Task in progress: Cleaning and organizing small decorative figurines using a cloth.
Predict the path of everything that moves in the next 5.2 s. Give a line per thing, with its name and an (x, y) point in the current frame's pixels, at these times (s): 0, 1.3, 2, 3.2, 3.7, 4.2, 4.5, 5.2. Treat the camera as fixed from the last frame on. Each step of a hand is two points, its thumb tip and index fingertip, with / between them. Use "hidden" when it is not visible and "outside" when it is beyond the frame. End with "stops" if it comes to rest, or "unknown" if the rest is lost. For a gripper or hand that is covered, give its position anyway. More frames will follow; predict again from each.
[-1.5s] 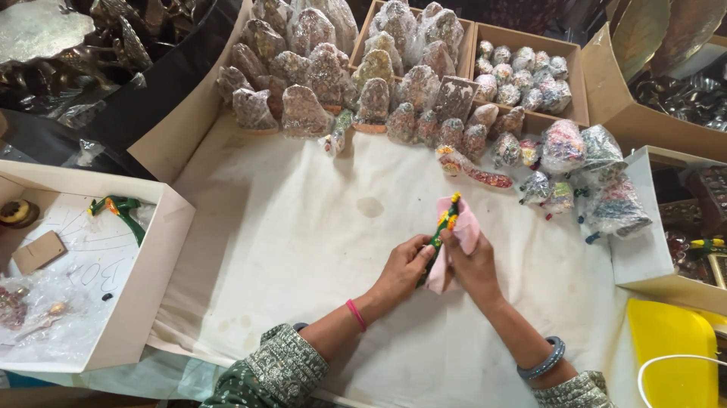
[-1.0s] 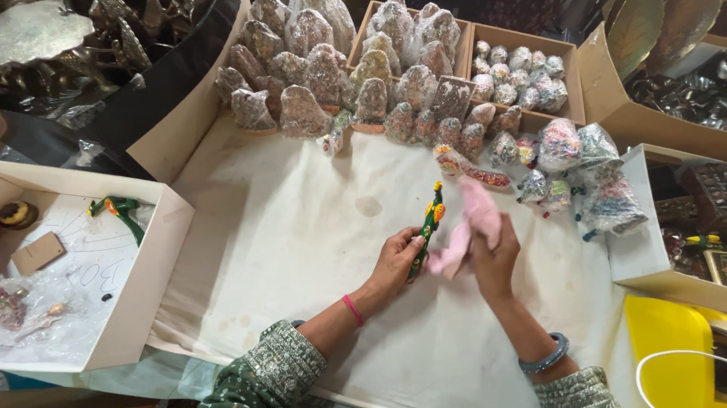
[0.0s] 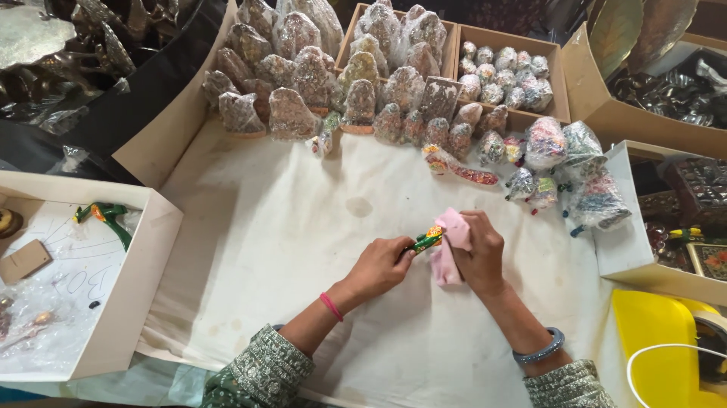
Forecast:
green peacock figurine: (426, 240) (422, 234) (434, 233) (425, 232) (402, 260) (378, 235) (409, 223) (410, 237)
pink cloth: (450, 244) (442, 234) (450, 236) (438, 248) (417, 264) (415, 271) (456, 244) (433, 242)
left hand: (414, 253)/(413, 250) (403, 246)/(415, 244) (421, 245)/(432, 248) (418, 248)/(426, 230) (403, 229)/(412, 215) (366, 204)/(373, 199) (394, 225)/(393, 203) (419, 251)/(403, 243)
right hand: (449, 232)/(455, 218) (447, 235)/(454, 202) (441, 233)/(437, 228) (424, 243)/(425, 237) (401, 266)/(408, 252) (399, 276)/(407, 268) (445, 229)/(441, 222) (444, 244)/(437, 216)

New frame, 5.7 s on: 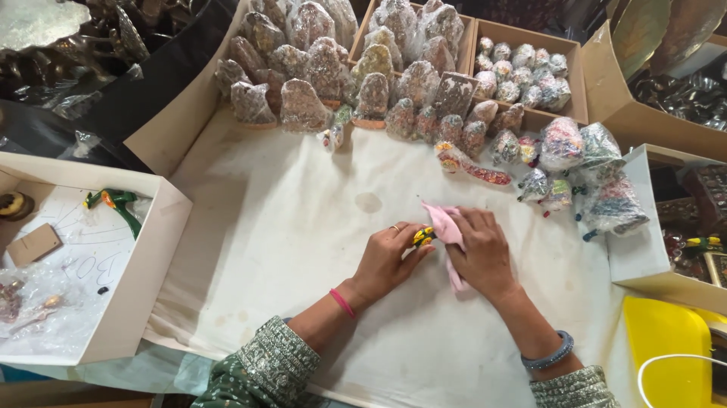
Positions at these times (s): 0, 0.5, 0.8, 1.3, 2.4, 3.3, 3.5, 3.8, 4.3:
green peacock figurine: (428, 235) (430, 224) (429, 218) (433, 229) (428, 223) (410, 239) (416, 239) (414, 231) (433, 249)
pink cloth: (449, 238) (461, 244) (483, 224) (441, 239) (449, 241) (440, 251) (431, 258) (428, 260) (453, 252)
left hand: (432, 248)/(427, 230) (409, 234)/(422, 216) (411, 221)/(409, 207) (419, 230)/(428, 224) (410, 230)/(422, 209) (414, 228)/(416, 211) (426, 239)/(429, 210) (416, 233)/(414, 209) (438, 257)/(440, 236)
right hand: (450, 243)/(448, 210) (452, 238)/(457, 222) (478, 215)/(484, 205) (441, 244)/(447, 214) (454, 236)/(451, 212) (437, 237)/(438, 227) (425, 253)/(422, 235) (418, 259)/(420, 241) (444, 239)/(448, 228)

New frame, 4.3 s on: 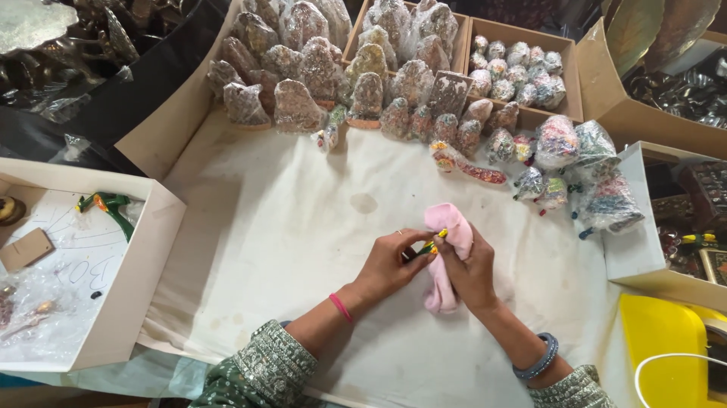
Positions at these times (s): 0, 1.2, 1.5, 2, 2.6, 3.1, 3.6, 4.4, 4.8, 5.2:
green peacock figurine: (427, 248) (426, 240) (418, 234) (411, 239) (436, 240) (436, 239) (429, 252) (425, 249) (415, 238) (369, 189)
pink cloth: (448, 252) (447, 236) (434, 239) (429, 240) (459, 242) (462, 246) (454, 248) (453, 248) (450, 247) (418, 220)
left hand: (432, 256)/(434, 236) (418, 244)/(418, 242) (414, 244)/(413, 238) (420, 247)/(417, 242) (427, 254)/(432, 249) (429, 257)/(431, 244) (430, 273)/(424, 261) (429, 264)/(422, 253) (422, 254)/(415, 243) (371, 203)/(366, 183)
right hand: (439, 239)/(443, 227) (441, 231)/(455, 198) (428, 244)/(440, 213) (431, 251)/(426, 218) (467, 224)/(453, 221) (459, 222)/(456, 221) (435, 232)/(458, 231) (441, 229)/(456, 230) (450, 229)/(452, 225) (409, 198)/(404, 174)

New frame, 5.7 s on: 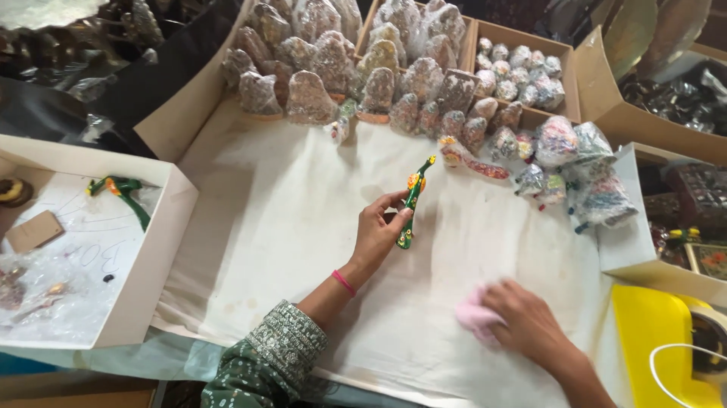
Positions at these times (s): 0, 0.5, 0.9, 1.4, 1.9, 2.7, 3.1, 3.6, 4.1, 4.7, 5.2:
green peacock figurine: (413, 198) (438, 225) (436, 234) (442, 225) (442, 234) (432, 202) (433, 210) (420, 213) (402, 202) (414, 201) (421, 205)
pink cloth: (480, 316) (524, 291) (436, 215) (448, 249) (477, 252) (421, 210) (454, 220) (439, 204) (425, 207) (457, 216) (436, 228)
left hand: (408, 210)/(409, 191) (433, 235)/(439, 216) (433, 240)/(437, 212) (421, 241)/(422, 196) (419, 214)/(423, 211) (411, 217)/(413, 201) (411, 222)/(418, 205) (406, 209)/(400, 205) (384, 192)/(387, 202) (385, 190)/(389, 200) (407, 207)/(409, 211)
right hand: (491, 327)/(480, 300) (532, 289)/(534, 271) (438, 235)/(438, 201) (443, 278)/(437, 252) (467, 258)/(471, 238) (420, 223)/(418, 197) (455, 216)/(458, 191) (442, 222)/(440, 189) (432, 231)/(423, 206) (467, 216)/(453, 197) (436, 225)/(432, 201)

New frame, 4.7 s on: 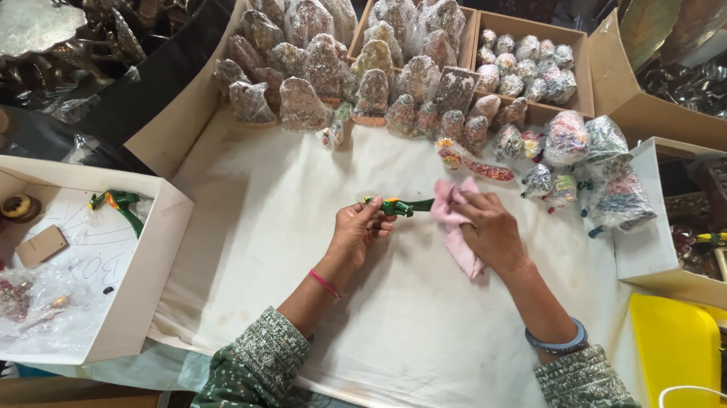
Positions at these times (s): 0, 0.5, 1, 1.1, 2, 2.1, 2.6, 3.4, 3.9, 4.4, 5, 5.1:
green peacock figurine: (409, 207) (416, 212) (422, 210) (415, 207) (426, 201) (425, 202) (414, 193) (425, 211) (429, 220) (431, 213) (417, 219) (427, 227)
pink cloth: (456, 222) (429, 238) (447, 236) (415, 227) (435, 250) (439, 251) (454, 255) (449, 228) (452, 238) (444, 254) (473, 229) (462, 233)
left hand: (378, 197)/(384, 206) (401, 215)/(404, 218) (397, 208)/(407, 214) (398, 209)/(401, 215) (396, 206)/(405, 209) (399, 209)/(406, 212) (390, 200)/(397, 203) (401, 206)/(412, 211) (403, 209)/(414, 217) (421, 224)/(430, 199) (409, 209)/(427, 202) (418, 220)/(436, 214)
right hand: (466, 222)/(451, 203) (430, 233)/(423, 210) (442, 220)/(451, 204) (422, 237)/(423, 211) (433, 216)/(430, 204) (435, 213)/(430, 204) (445, 227)/(458, 200) (452, 236)/(446, 211) (442, 239)/(448, 208) (433, 239)/(429, 231) (461, 229)/(471, 210) (457, 235)/(463, 210)

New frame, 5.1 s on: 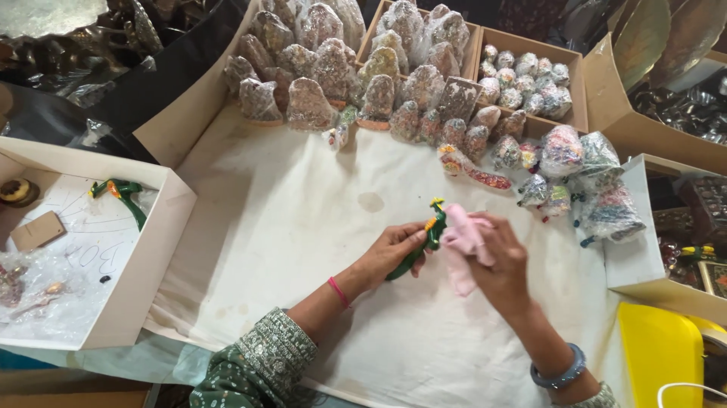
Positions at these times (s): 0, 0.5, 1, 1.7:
green peacock figurine: (428, 238) (429, 241) (412, 245) (77, 231)
pink cloth: (465, 245) (489, 249) (497, 293) (496, 279)
left hand: (420, 231)/(437, 225) (424, 252)/(438, 226) (405, 255)/(409, 239) (87, 242)/(44, 228)
right hand: (459, 246)/(466, 222) (485, 245)/(492, 228) (487, 288)/(491, 261) (485, 271)/(486, 259)

